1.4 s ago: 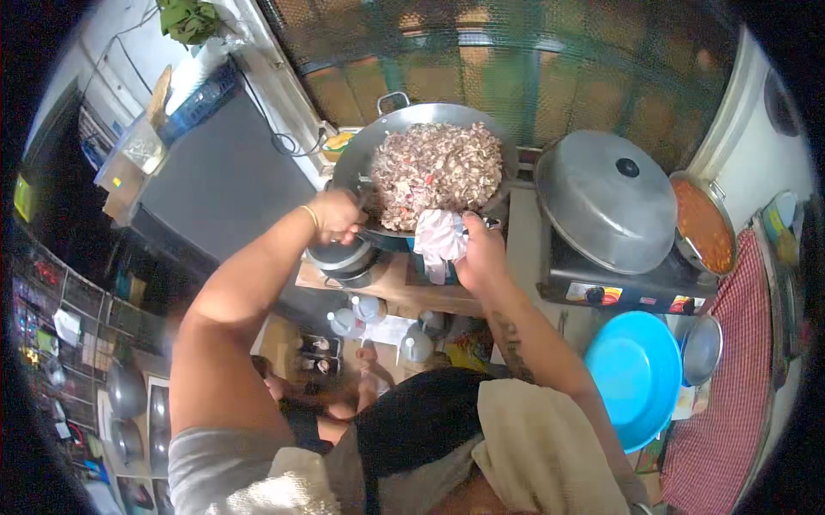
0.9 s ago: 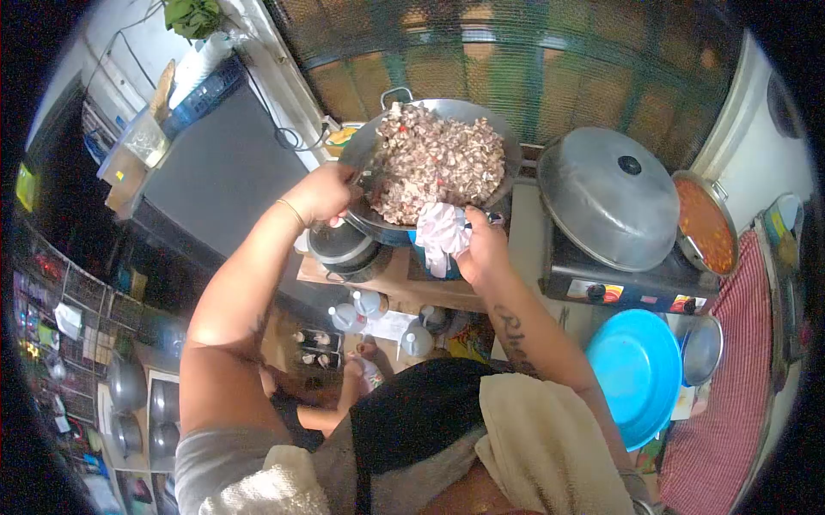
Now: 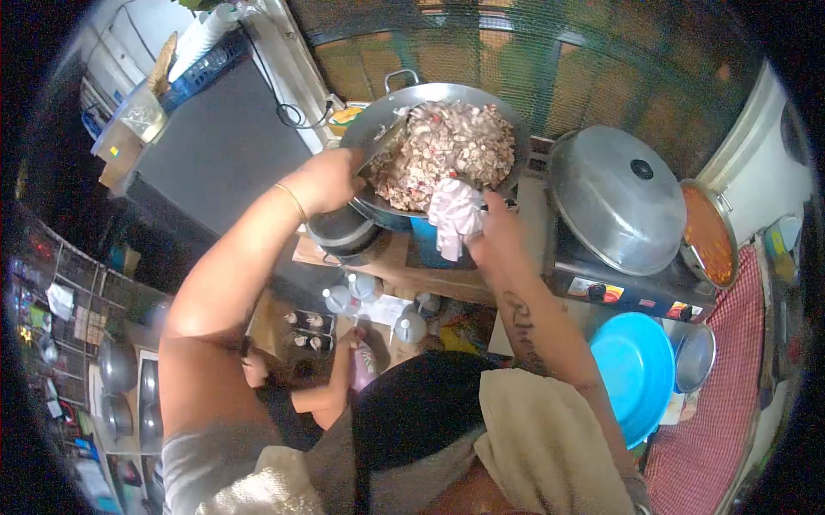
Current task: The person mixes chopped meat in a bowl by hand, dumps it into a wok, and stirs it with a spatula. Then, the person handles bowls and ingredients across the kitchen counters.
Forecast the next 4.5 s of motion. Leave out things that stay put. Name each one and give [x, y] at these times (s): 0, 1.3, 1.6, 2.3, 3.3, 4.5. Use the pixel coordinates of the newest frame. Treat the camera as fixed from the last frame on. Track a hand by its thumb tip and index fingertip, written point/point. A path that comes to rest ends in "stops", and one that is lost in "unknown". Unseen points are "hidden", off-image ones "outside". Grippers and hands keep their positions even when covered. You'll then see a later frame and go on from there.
large metal wok of chopped meat: [434, 154] [441, 155] [463, 157] [444, 156] [447, 158] [431, 154]
long metal spatula: [375, 149] [410, 154] [478, 143] [394, 148] hidden hidden
pale pink patterned cloth: [456, 212] [439, 220] [439, 216] [446, 205] stops
left hand: [357, 185]/[358, 172] [372, 192]/[391, 161] [433, 151]/[448, 141] [342, 150]/[348, 142] [439, 164]/[434, 159] [402, 169]/[399, 167]
right hand: [476, 203]/[476, 196] [470, 199]/[455, 195] [470, 201]/[454, 197] [473, 200]/[460, 189] [478, 199]/[470, 192] [468, 205]/[460, 199]

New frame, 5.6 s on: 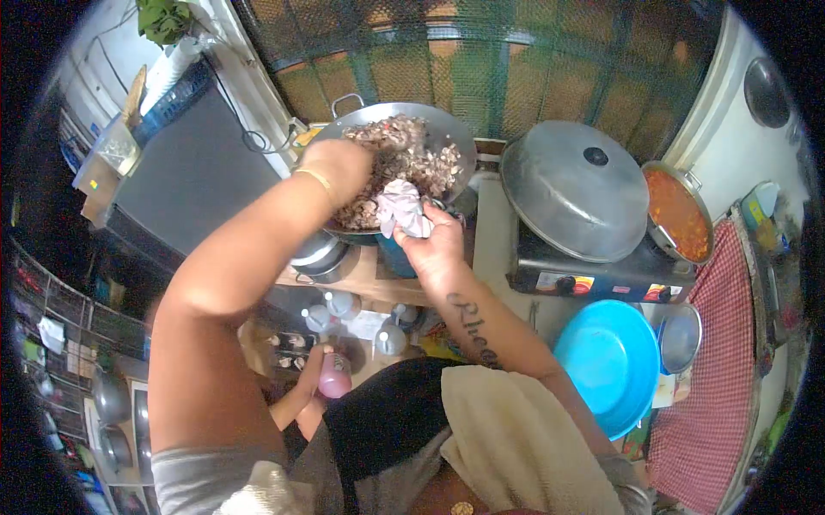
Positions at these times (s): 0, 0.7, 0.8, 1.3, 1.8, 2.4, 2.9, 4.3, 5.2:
large metal wok of chopped meat: [388, 167] [386, 167] [386, 166] [371, 171] [365, 173] [366, 176] [365, 173] [375, 169] [389, 165]
long metal spatula: hidden hidden hidden [334, 174] [256, 207] [331, 226] [326, 200] [312, 151] [319, 178]
pale pink patterned cloth: [402, 209] [401, 225] [401, 222] [402, 210] [393, 217] [384, 227] [411, 211] [433, 212] [429, 215]
left hand: [355, 169]/[354, 169] [385, 197]/[387, 189] [385, 191]/[389, 182] [307, 215]/[317, 196] [201, 252]/[220, 222] [308, 270]/[314, 248] [320, 255]/[322, 244] [293, 188]/[294, 186] [304, 198]/[305, 196]
right hand: [425, 201]/[419, 196] [423, 203]/[414, 199] [424, 201]/[414, 197] [408, 215]/[417, 202] [431, 197]/[416, 200] [413, 203]/[403, 201] [438, 191]/[426, 192] [459, 185]/[451, 184] [456, 190]/[449, 193]

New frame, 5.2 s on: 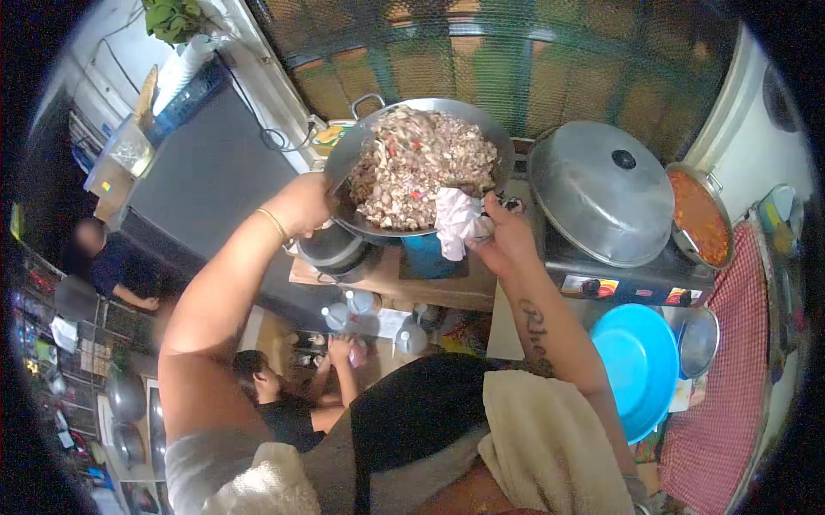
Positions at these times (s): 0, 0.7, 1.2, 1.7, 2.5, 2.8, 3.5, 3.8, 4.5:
long metal spatula: [346, 180] [357, 195] [343, 174] [354, 205] [347, 190] [330, 188] [336, 204] [335, 149] [336, 167]
pale pink patterned cloth: [460, 220] [458, 219] [488, 207] [500, 193] [446, 243] [481, 223] [466, 230] [466, 232] [479, 225]
left hand: [331, 202]/[331, 199] [355, 216]/[349, 219] [330, 200]/[330, 193] [342, 231]/[344, 230] [335, 217]/[334, 220] [303, 233]/[308, 219] [324, 233]/[325, 234] [310, 200]/[310, 194] [297, 215]/[304, 204]
right hand: [489, 195]/[481, 197] [481, 195]/[480, 196] [508, 175]/[502, 175] [518, 155]/[533, 160] [463, 211]/[477, 210] [492, 191]/[496, 189] [483, 200]/[492, 197] [482, 196]/[487, 193] [494, 197]/[500, 193]

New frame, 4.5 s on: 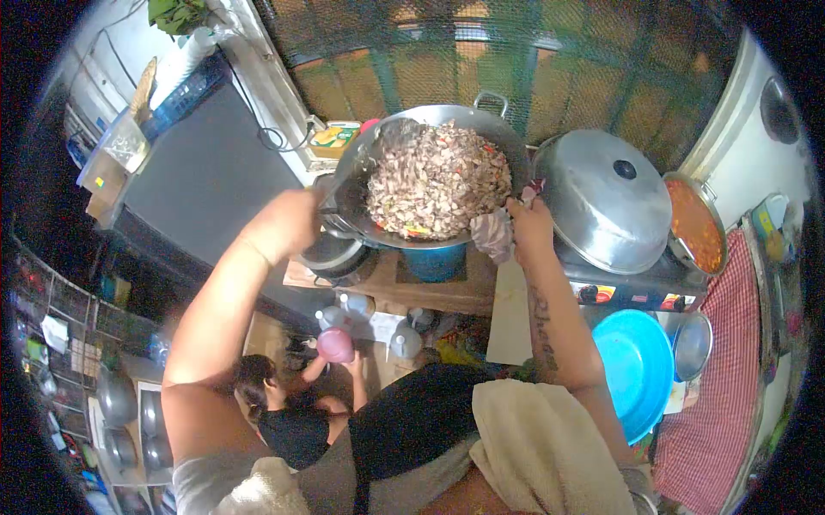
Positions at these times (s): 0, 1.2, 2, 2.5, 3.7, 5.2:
long metal spatula: [355, 170] [344, 169] [349, 153] [347, 206] [380, 163] [364, 218]
pale pink patterned cloth: [492, 233] [457, 257] [469, 286] [411, 259] [488, 235] [471, 232]
left hand: [312, 219]/[318, 207] [325, 200]/[323, 206] [322, 199]/[322, 187] [331, 237]/[329, 239] [368, 206]/[371, 186] [340, 258]/[348, 232]
right hand: [508, 206]/[514, 202] [479, 218]/[488, 210] [507, 257]/[476, 245] [426, 248]/[435, 232] [512, 198]/[504, 199] [495, 211]/[496, 211]

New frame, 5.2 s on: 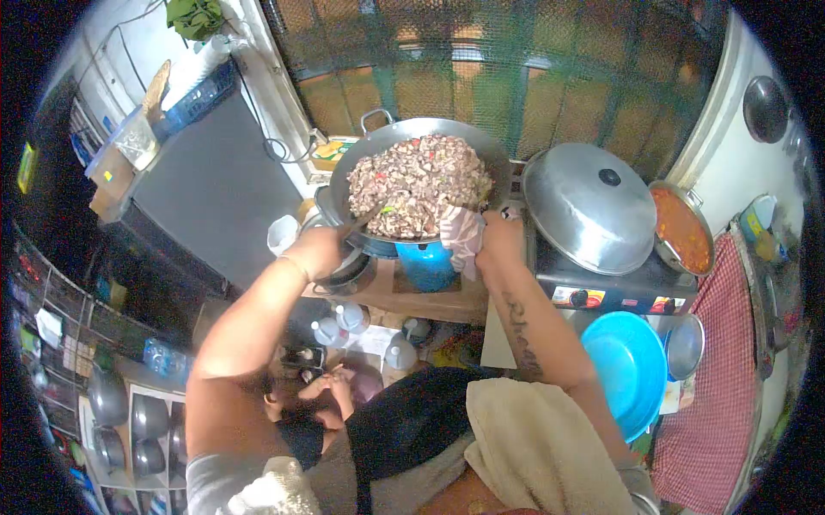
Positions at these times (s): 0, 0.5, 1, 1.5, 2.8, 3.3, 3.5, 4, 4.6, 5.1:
large metal wok of chopped meat: [420, 179] [422, 180] [423, 180] [429, 184] [442, 182] stops
long metal spatula: [362, 221] [385, 178] [367, 200] [368, 206] [346, 240] stops
pale pink patterned cloth: [462, 236] [455, 242] [449, 243] [412, 257] [524, 364] [516, 353] [532, 350] [530, 358] stops
large light blue plastic basin: [623, 375] [623, 375] [623, 375] [623, 375] [622, 383] [650, 378] [709, 367] [740, 393] [727, 404] [728, 389]
round metal mesh strainer: [685, 345] [685, 345] [685, 345] [685, 345] [685, 345] [685, 345] [685, 345] [685, 345] [718, 341] [720, 394]
left hand: [339, 254]/[348, 232] [373, 213]/[369, 191] [326, 240]/[343, 213] [349, 228]/[360, 200] [526, 395]/[544, 367] [510, 375]/[516, 358] [543, 372]/[541, 357] [669, 359]/[666, 342] [714, 340]/[713, 340] [688, 375]/[681, 369]
right hand: [483, 216]/[484, 216] [477, 222]/[477, 222] [476, 214]/[473, 216] [446, 230]/[450, 235] [606, 434]/[594, 429] [637, 444]/[632, 434] [694, 433]/[693, 420] [719, 432]/[720, 430] [713, 443]/[714, 439] [723, 432]/[723, 423]

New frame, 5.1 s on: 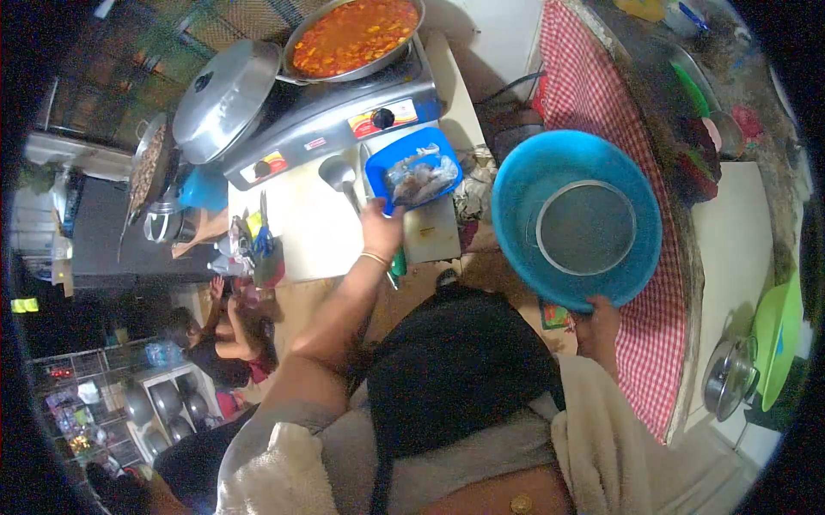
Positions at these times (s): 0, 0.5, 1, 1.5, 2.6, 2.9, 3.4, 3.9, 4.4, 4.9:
large light blue plastic basin: [576, 220] [650, 140] [764, 221] [767, 202] stops
round metal mesh strainer: [585, 228] [664, 158] [766, 240] [769, 232] [769, 232] hidden hidden hidden hidden hidden
dark blue rectangular plastic container: [414, 171] [415, 166] [557, 48] hidden [699, 57] [678, 59] stops
green-handled kitchen knife: [393, 251] [393, 251] [393, 251] [393, 251] [393, 251] [393, 251] [393, 251] [393, 251] [379, 186] [309, 235]
left hand: [402, 208]/[386, 201] [398, 195]/[397, 184] [566, 52]/[554, 36] unknown
right hand: [588, 303]/[594, 284] [663, 251]/[672, 230] [757, 256]/[754, 253] [740, 231]/[735, 227] [692, 82]/[694, 83] [661, 73]/[664, 73] [659, 73]/[662, 72] [693, 81]/[696, 81] [730, 116]/[734, 116] [583, 79]/[585, 61]

